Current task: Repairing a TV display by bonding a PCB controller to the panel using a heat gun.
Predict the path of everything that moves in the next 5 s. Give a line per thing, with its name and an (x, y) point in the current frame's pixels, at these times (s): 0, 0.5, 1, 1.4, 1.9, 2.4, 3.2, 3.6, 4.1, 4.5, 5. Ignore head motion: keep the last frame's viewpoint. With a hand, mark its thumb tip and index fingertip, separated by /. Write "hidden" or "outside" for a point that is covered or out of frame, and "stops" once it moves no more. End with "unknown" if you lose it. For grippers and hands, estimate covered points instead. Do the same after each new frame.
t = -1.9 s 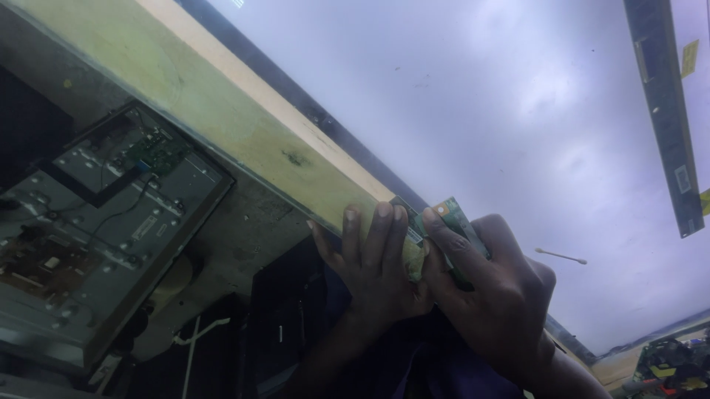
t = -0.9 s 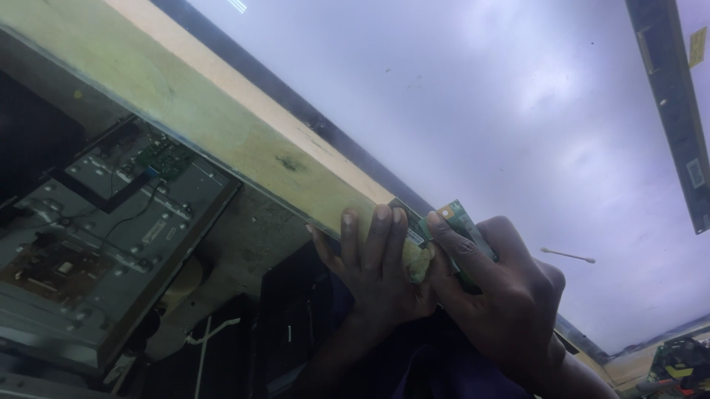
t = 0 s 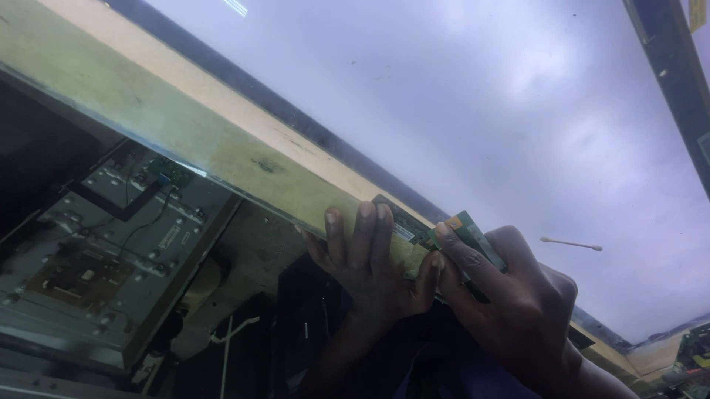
small green rectangular circuit board: (474, 244) (473, 245) (469, 242) (468, 241) (465, 234) (463, 234) (457, 226) stops
long green PCB strip: (420, 234) (422, 234) (419, 232) (418, 232) (415, 228) (411, 229) (404, 221) stops
left hand: (432, 258)/(385, 209) (434, 259)/(384, 209) (433, 257)/(382, 208) (432, 256)/(383, 208) (428, 256)/(383, 207) (426, 258)/(387, 208) (423, 268)/(388, 209) stops
right hand: (450, 243)/(440, 223) (456, 248)/(447, 226) (452, 247)/(444, 223) (450, 243)/(442, 220) (450, 242)/(436, 219) (443, 239)/(433, 216) (435, 233)/(423, 209) (432, 231)/(420, 207) (427, 232)/(417, 208) stops

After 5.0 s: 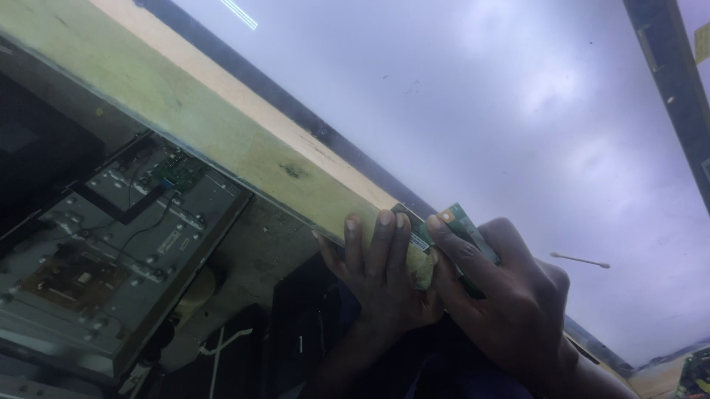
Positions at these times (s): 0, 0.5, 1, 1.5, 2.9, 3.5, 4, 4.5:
small green rectangular circuit board: (466, 236) (467, 237) (472, 237) (563, 297) (658, 330) (658, 330) hidden hidden
long green PCB strip: (419, 233) (420, 235) (430, 239) (477, 277) (557, 341) outside outside outside
left hand: (439, 275)/(404, 219) (438, 275)/(401, 219) (440, 271)/(398, 214) (435, 263)/(395, 214) (488, 298)/(466, 280) outside outside outside
right hand: (444, 244)/(435, 218) (454, 246)/(443, 224) (460, 247)/(450, 225) (545, 298)/(604, 266) (612, 376)/(620, 376) outside outside outside

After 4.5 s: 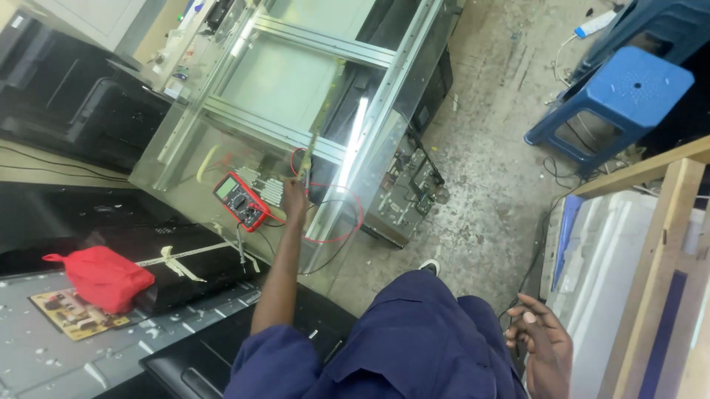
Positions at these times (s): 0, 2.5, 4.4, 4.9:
left hand: (297, 184)/(300, 181) outside outside outside
right hand: (529, 306)/(521, 296) outside (630, 396)/outside (704, 292)/(701, 298)

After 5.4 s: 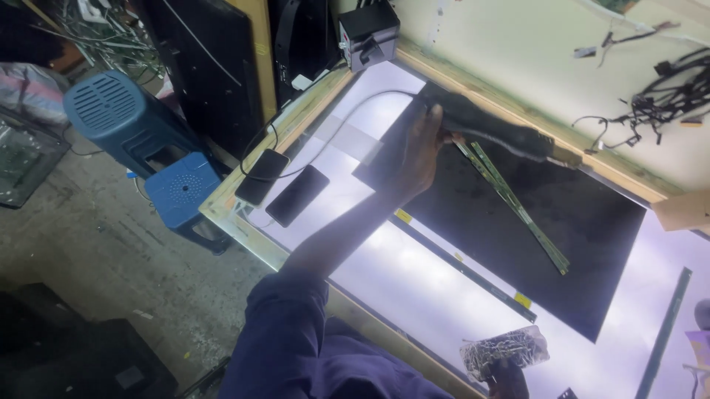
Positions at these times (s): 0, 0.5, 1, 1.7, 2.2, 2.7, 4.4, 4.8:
corded heat gun: (488, 126) (414, 155) (486, 261) (541, 274) (535, 267) (537, 269) stops
crinkled foil-covered plate: (505, 352) (527, 378) (536, 361) (557, 349) stops
left hand: (438, 108)/(457, 117) (365, 144)/(377, 99) (470, 250)/(488, 236) (555, 274)/(546, 278) (552, 276)/(544, 278) (554, 275)/(547, 276) (557, 279)/(550, 281) (557, 279)/(550, 282)
right hand: (505, 366)/(505, 362) (519, 381)/(524, 371) (529, 361)/(534, 355) (551, 348)/(550, 347) (546, 345)/(546, 349) stops

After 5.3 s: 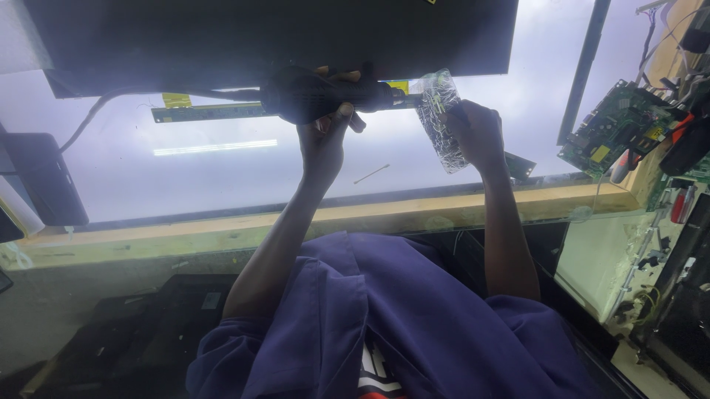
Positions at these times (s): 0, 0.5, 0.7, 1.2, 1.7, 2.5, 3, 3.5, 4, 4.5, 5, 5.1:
corded heat gun: (326, 95) (344, 96) (360, 93) (370, 85) stops
crinkled foil-covered plate: (445, 121) (443, 124) (441, 125) (441, 123) (442, 124) (441, 124) (438, 126) (437, 126) (435, 128) stops
left hand: (353, 92)/(353, 98) (379, 94)/(373, 97) (402, 93)/(380, 78) (406, 89)/(384, 78) (403, 90)/(386, 77) (398, 92)/(389, 74) (396, 95)/(391, 73) (394, 96)/(391, 72) (393, 96)/(391, 73) (392, 97)/(389, 71) (390, 97)/(383, 66) (390, 97)/(383, 66)
right hand: (443, 118)/(447, 125) (440, 120)/(444, 128) (440, 121)/(442, 128) (441, 120)/(444, 126) (441, 121)/(444, 127) (437, 121)/(442, 129) (437, 122)/(440, 130) (438, 120)/(439, 132) stops

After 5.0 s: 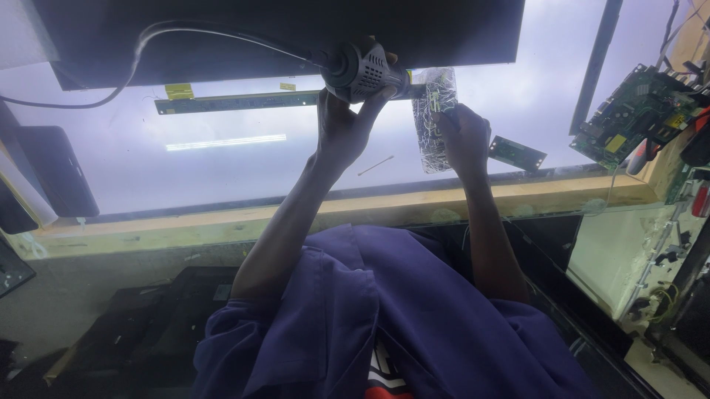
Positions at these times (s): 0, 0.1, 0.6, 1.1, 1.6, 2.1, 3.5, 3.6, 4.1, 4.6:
crinkled foil-covered plate: (436, 120) (436, 121) (434, 123) (432, 125) (431, 126) (430, 127) (426, 129) stops
left hand: (389, 87)/(382, 54) (389, 87)/(382, 55) (389, 87)/(384, 59) (388, 88)/(384, 61) (387, 90)/(383, 62) (386, 89)/(379, 60) (397, 82)/(378, 82) (396, 81)/(376, 81) (394, 83)/(373, 87) (381, 91)/(377, 66)
right hand: (438, 115)/(441, 126) (438, 115)/(445, 129) (435, 117)/(446, 136) (433, 119)/(451, 140) (433, 119)/(443, 139) (429, 120)/(438, 138) (427, 123)/(431, 137) stops

